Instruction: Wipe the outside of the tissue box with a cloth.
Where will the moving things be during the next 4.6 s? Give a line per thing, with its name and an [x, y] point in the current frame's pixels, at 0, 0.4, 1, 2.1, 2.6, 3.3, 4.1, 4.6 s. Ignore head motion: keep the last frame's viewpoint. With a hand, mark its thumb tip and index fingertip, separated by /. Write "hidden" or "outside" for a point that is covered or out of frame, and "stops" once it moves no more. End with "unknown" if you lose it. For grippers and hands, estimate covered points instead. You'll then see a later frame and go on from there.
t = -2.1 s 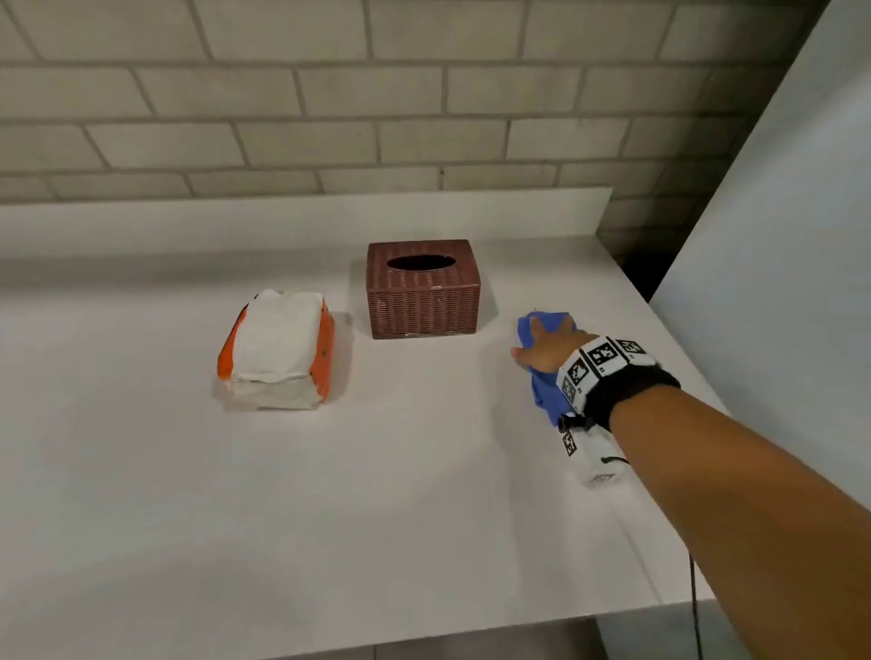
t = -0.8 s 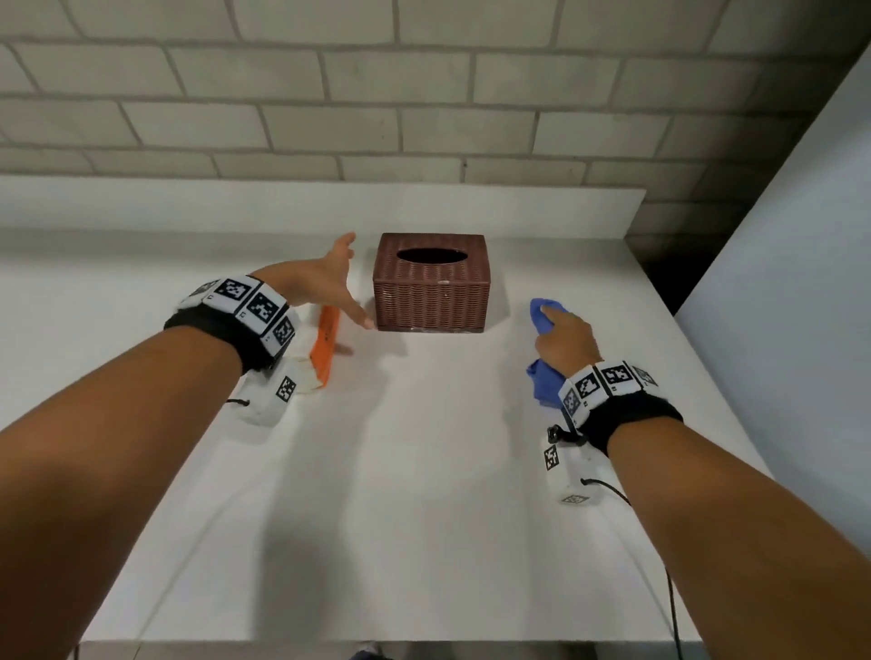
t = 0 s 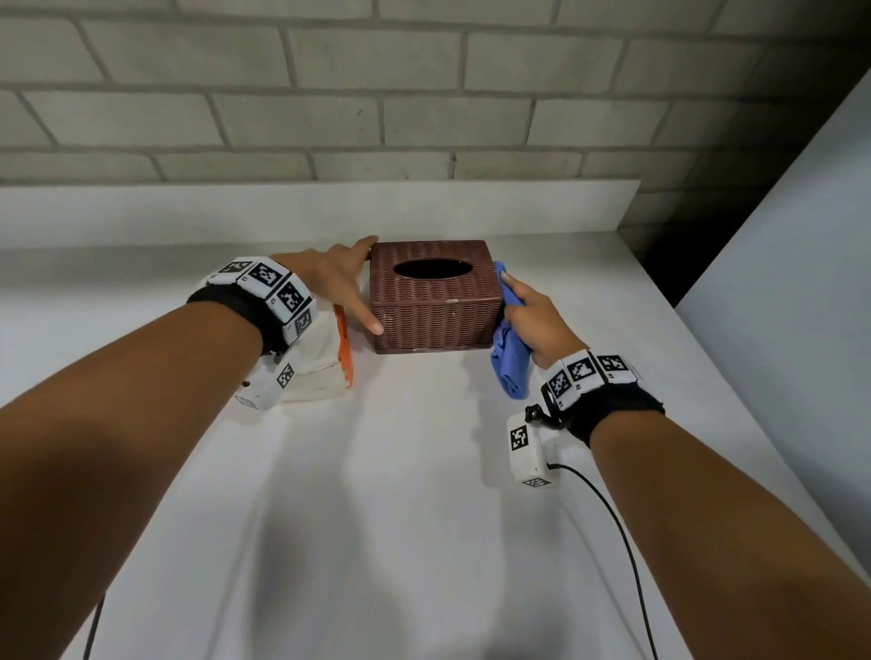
blue cloth: [509, 340] [538, 332] [589, 342] [458, 336] [509, 333] [486, 331] [585, 392] [583, 362]
brown woven tissue box: [434, 295] [455, 295] [501, 338] [509, 341] [491, 346] [502, 344] [502, 345] [496, 333]
flat brown tissue box lid: hidden hidden [500, 379] [491, 390] [479, 380] [484, 387] [509, 382] [502, 376]
left hand: [389, 335]/[375, 234] [413, 297]/[393, 242] [439, 285]/[463, 283] [447, 384]/[430, 297] [457, 386]/[450, 296] [447, 384]/[447, 292] [461, 412]/[451, 309] [498, 374]/[461, 283]
right hand: [507, 315]/[498, 275] [531, 296]/[510, 267] [599, 296]/[592, 326] [422, 309]/[429, 269] [477, 301]/[476, 268] [445, 306]/[448, 270] [579, 310]/[545, 327] [565, 270]/[541, 296]

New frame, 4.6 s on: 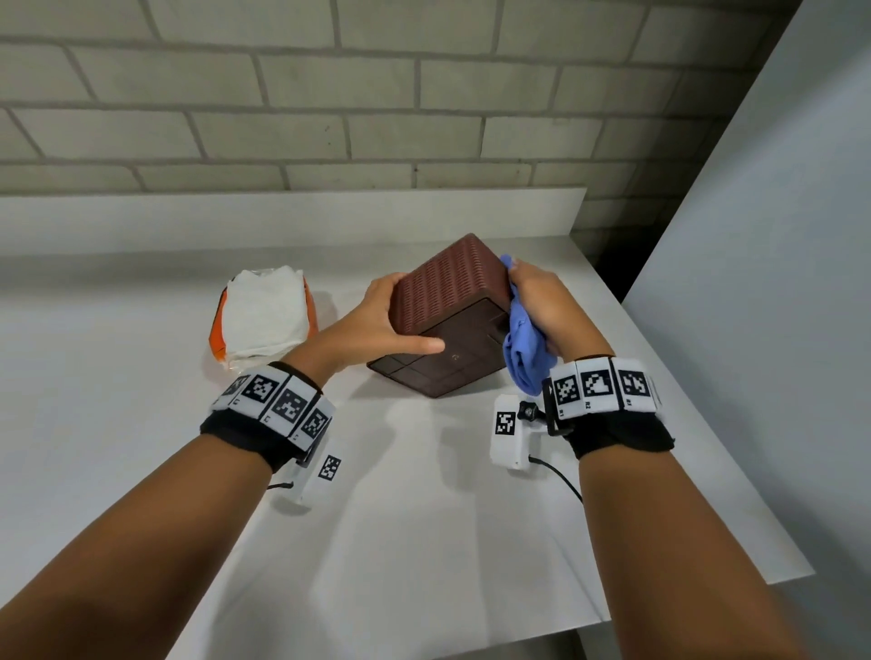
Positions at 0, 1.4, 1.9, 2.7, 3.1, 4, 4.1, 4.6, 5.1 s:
blue cloth: [524, 340] [458, 319] [489, 321] [493, 338] [494, 341] [496, 309] [516, 306] [499, 337] [496, 341]
brown woven tissue box: [446, 316] [468, 328] [452, 330] [447, 312] [448, 311] [431, 312] [441, 318] [435, 311] [449, 293]
flat brown tissue box lid: [452, 354] [440, 382] [447, 382] hidden hidden hidden hidden hidden hidden
left hand: [442, 345]/[416, 273] [445, 346]/[435, 269] [457, 359]/[442, 272] [401, 241]/[450, 271] [432, 259]/[452, 285] [390, 279]/[431, 287] [394, 285]/[436, 295] [363, 228]/[409, 265] [397, 246]/[423, 274]
right hand: [503, 257]/[487, 284] [414, 285]/[406, 244] [450, 271]/[452, 234] [496, 255]/[467, 264] [516, 292]/[510, 258] [499, 241]/[505, 214] [518, 231]/[516, 217] [506, 264]/[488, 261] [550, 269]/[524, 258]

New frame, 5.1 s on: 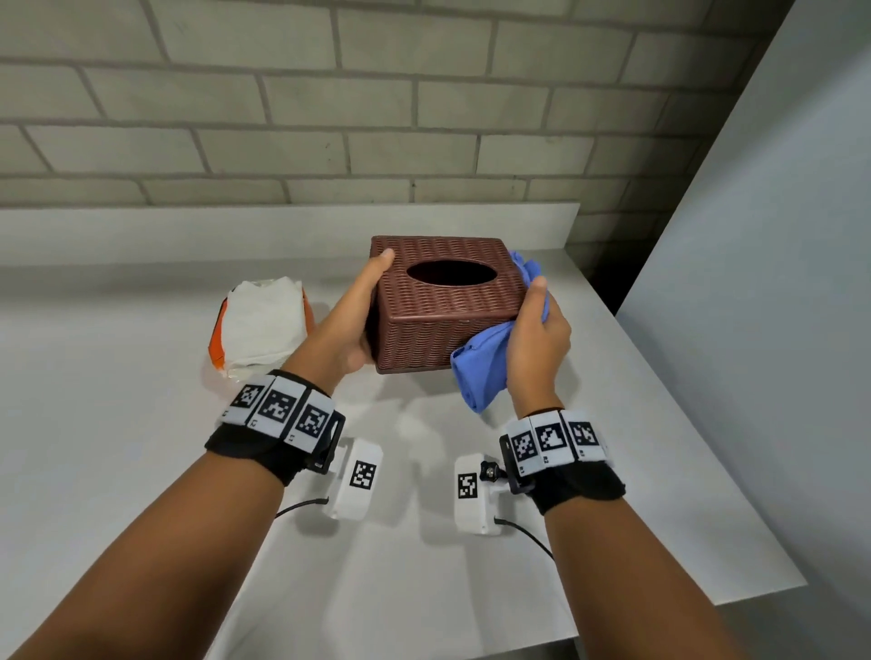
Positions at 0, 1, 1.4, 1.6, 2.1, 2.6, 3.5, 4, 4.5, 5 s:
blue cloth: [490, 351] [457, 312] [475, 318] [428, 310] [511, 310] [534, 301] [483, 229] [442, 307] [422, 325] [461, 317]
brown woven tissue box: [444, 303] [450, 317] [438, 318] [458, 318] [445, 293] [447, 320] [420, 309] [415, 321] [413, 320] [397, 277]
flat brown tissue box lid: hidden hidden hidden hidden hidden [432, 343] [420, 309] [415, 323] [413, 320] [432, 266]
left hand: [393, 258]/[418, 285] [402, 273]/[409, 282] [381, 265]/[405, 283] [380, 276]/[404, 285] [417, 325]/[411, 253] [429, 297]/[417, 213] [381, 240]/[422, 262] [374, 241]/[422, 262] [359, 249]/[421, 282] [327, 247]/[379, 257]
right hand: [542, 281]/[516, 270] [422, 276]/[426, 236] [441, 289]/[458, 256] [381, 305]/[386, 258] [457, 247]/[451, 234] [477, 243]/[456, 231] [490, 164]/[485, 135] [394, 307]/[397, 253] [372, 326]/[380, 276] [448, 254]/[457, 227]

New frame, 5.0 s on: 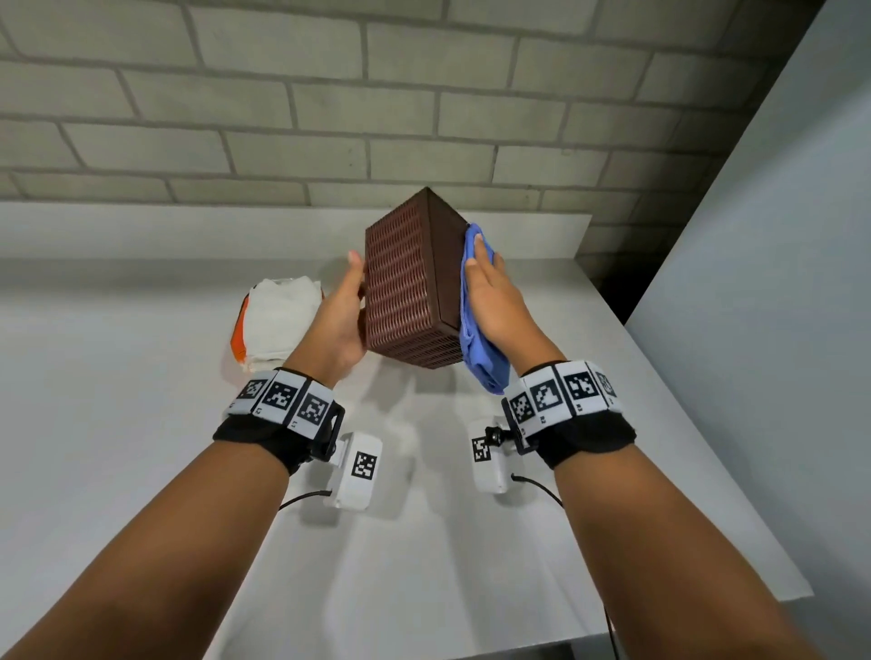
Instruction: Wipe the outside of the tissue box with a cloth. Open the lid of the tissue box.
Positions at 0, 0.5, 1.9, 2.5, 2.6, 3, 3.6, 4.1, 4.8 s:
blue cloth: [478, 320] [446, 283] [477, 327] [490, 362] [493, 376] [505, 359] [556, 351] [540, 345] [540, 345]
brown woven tissue box: [418, 279] [398, 285] [427, 314] [436, 314] [439, 316] [433, 319] [428, 332] [433, 333] [415, 294]
flat brown tissue box lid: [452, 269] [417, 279] [440, 313] hidden hidden hidden hidden hidden [447, 302]
left hand: [352, 247]/[400, 259] [361, 259]/[409, 258] [410, 302]/[353, 243] [367, 244]/[433, 266] [386, 247]/[437, 282] [404, 294]/[414, 294] [408, 330]/[390, 289] [409, 322]/[410, 302] [368, 297]/[432, 330]
right hand: [469, 258]/[477, 232] [416, 251]/[413, 208] [496, 236]/[469, 244] [484, 292]/[471, 282] [480, 300]/[472, 287] [497, 306]/[482, 298] [528, 342]/[560, 330] [492, 345]/[495, 294] [422, 354]/[445, 224]

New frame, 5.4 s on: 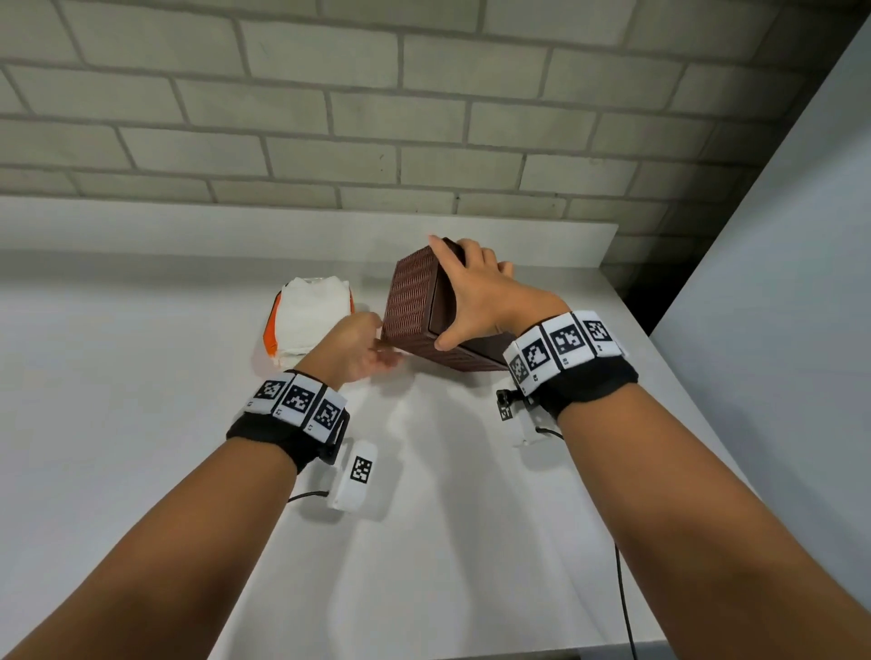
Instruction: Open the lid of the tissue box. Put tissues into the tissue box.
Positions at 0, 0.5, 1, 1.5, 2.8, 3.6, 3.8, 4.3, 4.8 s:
brown woven tissue box: [438, 310] [435, 339] [428, 350] [422, 350] [432, 337] stops
flat brown tissue box lid: [470, 308] [425, 319] [412, 328] [407, 330] [441, 277] [434, 419] [438, 421] [435, 439] [435, 439]
left hand: [384, 329]/[398, 326] [434, 376]/[396, 265] [420, 386]/[404, 292] [404, 385]/[402, 303] [358, 285]/[377, 324] [367, 428]/[379, 427] [365, 422]/[374, 426] [281, 369]/[273, 381] [252, 335]/[249, 337]
right hand: [437, 349]/[432, 234] [430, 359]/[402, 256] [408, 372]/[402, 290] [393, 365]/[392, 303] [486, 255]/[487, 218] [487, 408]/[481, 420] [480, 399]/[481, 406] [346, 325]/[358, 322] [275, 336]/[285, 306]

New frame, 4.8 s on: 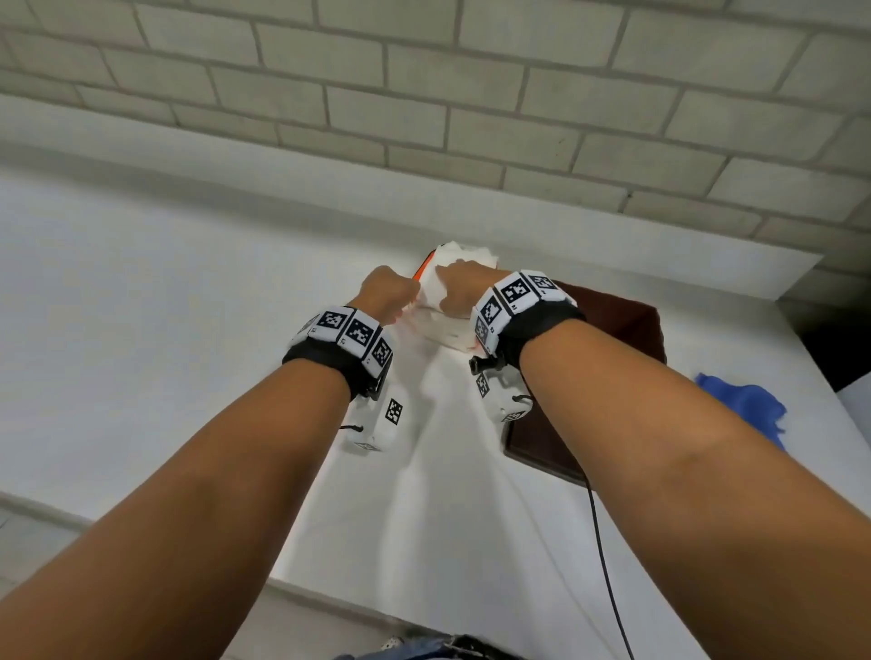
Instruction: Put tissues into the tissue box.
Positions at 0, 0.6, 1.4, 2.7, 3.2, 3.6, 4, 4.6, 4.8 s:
stack of white tissues: [456, 276] [464, 279] [444, 280] [569, 230] [604, 245] [609, 256] [611, 273] [622, 243] [613, 281]
left hand: [415, 298]/[414, 300] [409, 301]/[406, 301] [410, 302]/[406, 304] [508, 279]/[508, 203] [572, 279]/[547, 216] [616, 213]/[613, 211] [612, 212]/[556, 207] [541, 180]/[605, 231] [596, 234]/[590, 259]
right hand: [437, 304]/[445, 277] [445, 303]/[445, 269] [437, 293]/[451, 252] [611, 222]/[599, 224] [645, 250]/[635, 248] [648, 254]/[637, 248] [665, 273]/[645, 264] [694, 238]/[676, 230] [700, 247]/[646, 260]

